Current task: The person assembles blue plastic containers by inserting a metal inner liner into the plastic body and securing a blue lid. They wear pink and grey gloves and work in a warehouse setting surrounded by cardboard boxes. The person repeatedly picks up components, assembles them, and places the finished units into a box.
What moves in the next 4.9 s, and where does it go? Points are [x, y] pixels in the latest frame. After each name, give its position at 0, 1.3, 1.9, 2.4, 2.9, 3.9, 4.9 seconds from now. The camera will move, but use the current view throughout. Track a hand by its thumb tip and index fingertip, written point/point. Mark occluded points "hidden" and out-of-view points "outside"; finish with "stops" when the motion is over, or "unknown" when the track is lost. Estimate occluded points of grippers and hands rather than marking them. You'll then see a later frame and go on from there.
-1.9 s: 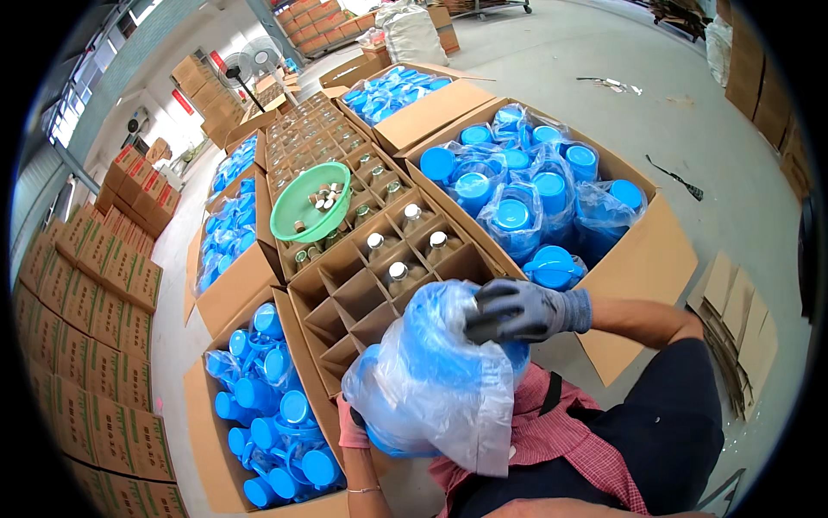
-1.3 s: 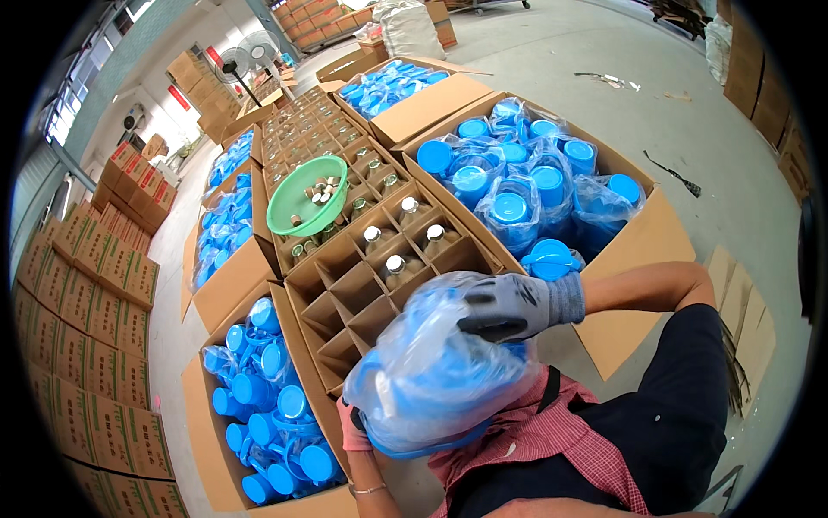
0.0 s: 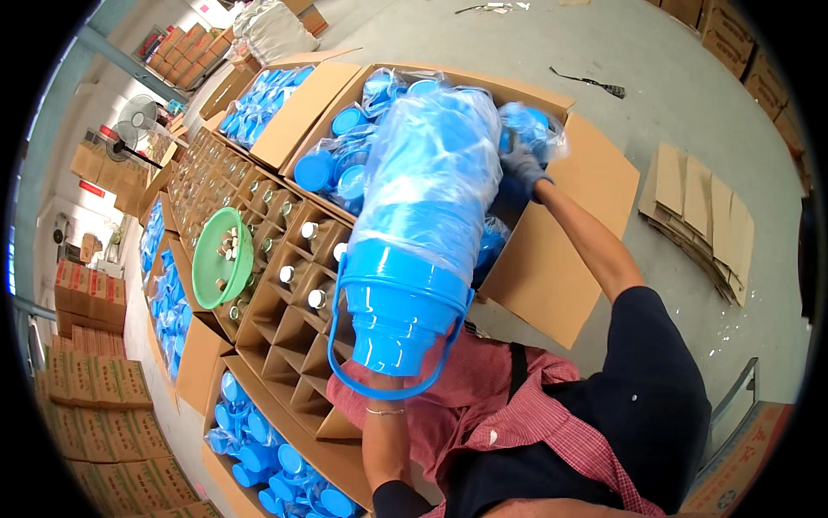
blue thermos in plastic bag: [417, 227] [504, 196] stops
blue thermos body with handle: [520, 155] [525, 140] [351, 174] [403, 398] [401, 400] [402, 407] [394, 402]
blue thermos shoulder lid: hidden hidden [332, 38] [376, 356] [361, 344] [327, 361] [333, 350]
blue thermos cup cap: [528, 124] [543, 112] [478, 179] [315, 352] [321, 322] [508, 169] [502, 175]
left hand: [406, 304]/[411, 292] [412, 320]/[414, 301] [298, 239]/[284, 226] [340, 383]/[348, 357] [321, 397]/[314, 378] [294, 367]/[304, 351] [282, 383]/[301, 370]
right hand: [500, 143]/[518, 128] [525, 120]/[540, 105] unknown

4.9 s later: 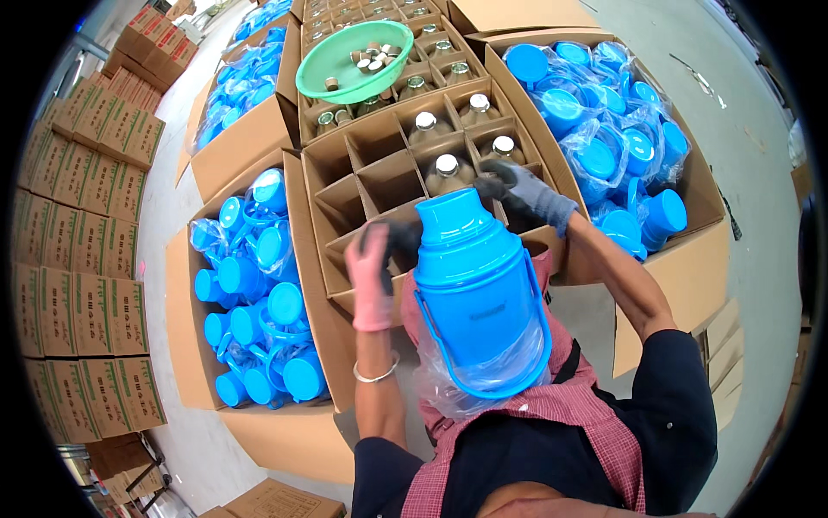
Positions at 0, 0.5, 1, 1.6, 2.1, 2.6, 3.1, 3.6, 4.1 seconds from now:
blue thermos body with handle: [484, 324] [481, 325] [473, 330] [471, 310] stops
blue thermos shoulder lid: [459, 231] [454, 230] [436, 230] [381, 224] [351, 239] [317, 195] [385, 129] [378, 144] [382, 146]
shiny silver inner liner: [449, 175] [449, 175] [449, 175] [437, 182] [426, 119] [409, 145] [409, 174] [405, 182] [405, 186]
left hand: [379, 228]/[407, 227] [377, 226]/[396, 217] [435, 236]/[409, 187] [382, 239]/[363, 232] [333, 258]/[328, 257] [291, 224]/[281, 217] [398, 135]/[330, 91] [396, 154]/[326, 111] [385, 168]/[340, 112]
right hand: [478, 189]/[474, 174] [470, 191]/[460, 174] [439, 228]/[426, 196] [443, 191]/[431, 161] [428, 85]/[435, 40] [394, 118]/[399, 50] [439, 88]/[415, 89] [430, 102]/[400, 104] [429, 94]/[394, 99]

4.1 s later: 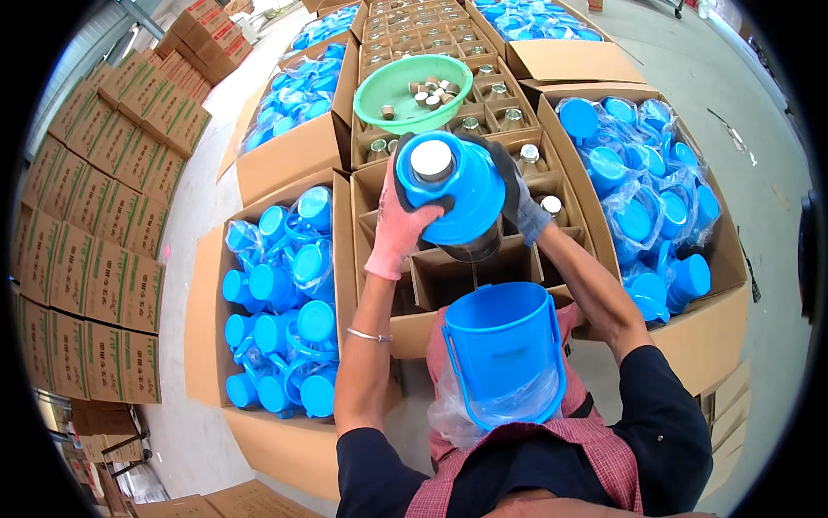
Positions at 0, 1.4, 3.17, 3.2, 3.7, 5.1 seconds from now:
blue thermos body with handle: [505, 356] [506, 371] [528, 406] [528, 410] [541, 406] [548, 393]
blue thermos shoulder lid: [448, 188] [491, 279] [564, 310] [564, 305] [570, 318] [573, 317]
left hand: [449, 210]/[412, 146] [461, 255]/[473, 252] [462, 353]/[472, 336] [460, 368]/[472, 346] [542, 451]/[527, 391] [506, 442]/[507, 383]
right hand: [499, 144]/[462, 141] [518, 274]/[505, 252] [561, 302]/[539, 261] [558, 280]/[546, 248] [554, 298]/[542, 261] [557, 310]/[554, 263]

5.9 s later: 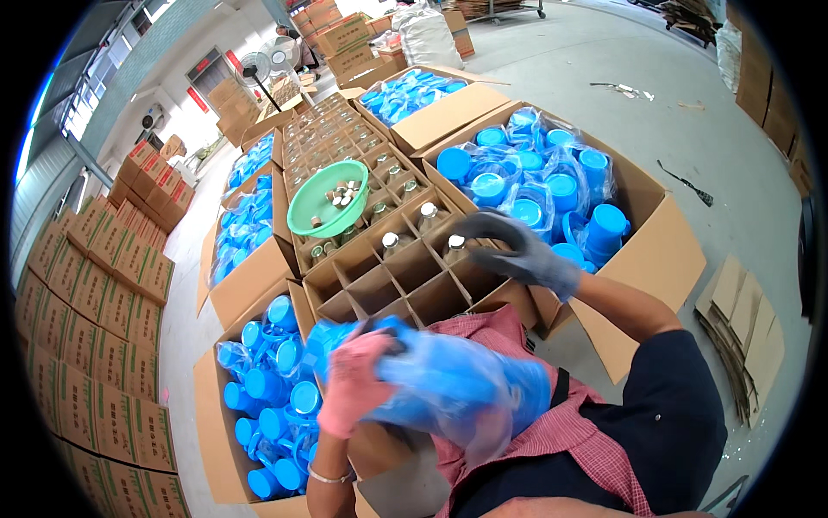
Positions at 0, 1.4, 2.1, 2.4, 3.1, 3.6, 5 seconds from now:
blue thermos body with handle: [453, 388] [436, 312] [614, 174] [627, 182] [626, 217] stops
blue thermos shoulder lid: [343, 352] [432, 395] [603, 152] [642, 154] [629, 204] stops
blue thermos body with handle: [591, 181] [591, 181] [591, 181] [591, 181] [591, 181] [584, 174] [583, 112]
blue thermos cup cap: [594, 163] [594, 163] [594, 163] [594, 163] [594, 163] [589, 160] [572, 57]
left hand: [395, 369]/[397, 349] [388, 375]/[388, 373] [562, 186]/[579, 186] [540, 241]/[546, 234] [496, 316]/[494, 302] [490, 314]/[487, 302] [508, 248]/[493, 235]
right hand: [473, 257]/[462, 233] [497, 225]/[484, 220] [588, 182]/[589, 122] [632, 154]/[650, 127] [573, 154]/[586, 143] [560, 154]/[573, 157] [569, 54]/[568, 56]

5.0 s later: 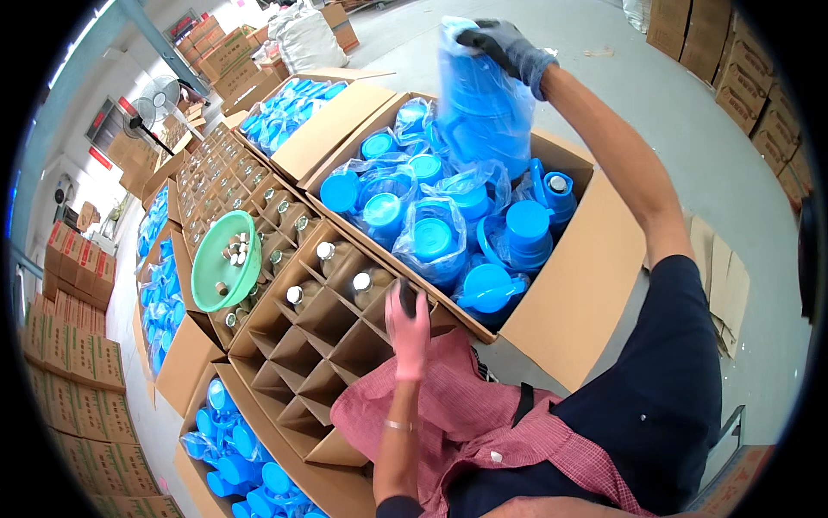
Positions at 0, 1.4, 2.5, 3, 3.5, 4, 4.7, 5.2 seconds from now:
blue thermos body with handle: [485, 117] [418, 433] [412, 430] [420, 430] [415, 438] [418, 433] [405, 421] [405, 421]
blue thermos shoulder lid: [472, 71] [356, 387] [342, 387] [344, 377] [339, 387] [342, 377] [307, 365] [311, 376]
blue thermos cup cap: [462, 39] [326, 369] [476, 171] [564, 183] [553, 185] stops
left hand: [420, 295]/[400, 282] [293, 392]/[308, 380] [302, 377]/[290, 356] [299, 380]/[307, 362] [281, 403]/[299, 386] [275, 414]/[288, 399] [324, 381]/[283, 358] [301, 396]/[295, 395]
right hand: [458, 34]/[459, 35] [348, 330]/[315, 334] [468, 183]/[492, 143] [535, 170]/[543, 152] [331, 359]/[313, 346] [350, 333]/[344, 315] [322, 352]/[285, 315] [373, 293]/[357, 264]

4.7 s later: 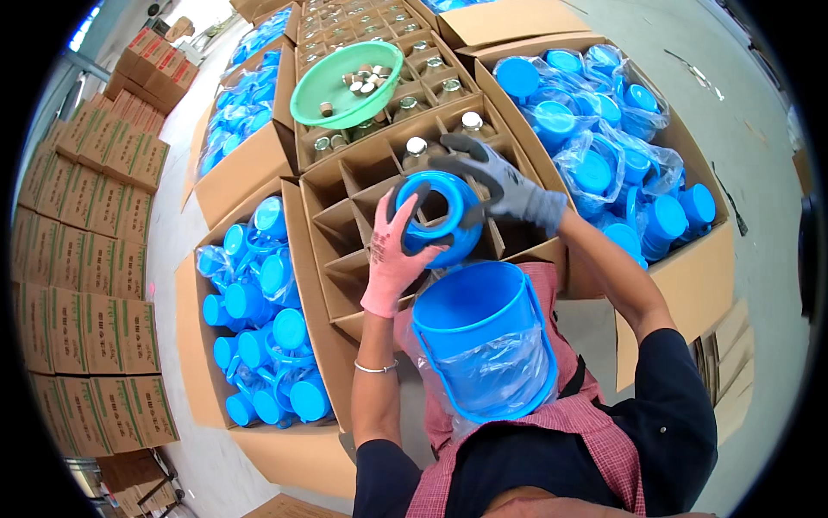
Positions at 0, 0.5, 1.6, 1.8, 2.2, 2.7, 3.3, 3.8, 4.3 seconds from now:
blue thermos shoulder lid: [437, 218] [410, 232] [411, 118] [466, 110] [492, 118] [484, 131] [480, 148] [435, 75] [361, 69]
shiny silver inner liner: [504, 178] [500, 180] [499, 146] [493, 168] [496, 182] [495, 184] [495, 189] [469, 154] [431, 190]
left hand: [444, 245]/[415, 195] [387, 248]/[379, 245] [361, 132]/[352, 110] [453, 112]/[398, 71] [497, 126]/[437, 66] [494, 153]/[426, 83] [497, 160]/[443, 86] [412, 56]/[391, 27] [290, 38]/[316, 33]
right hand: [457, 212]/[440, 152] [499, 186]/[498, 151] [494, 107]/[492, 64] [527, 93]/[510, 76] [523, 114]/[504, 106] [506, 132]/[498, 114] [500, 132]/[492, 115] [515, 40]/[464, 55] [446, 50]/[425, 72]

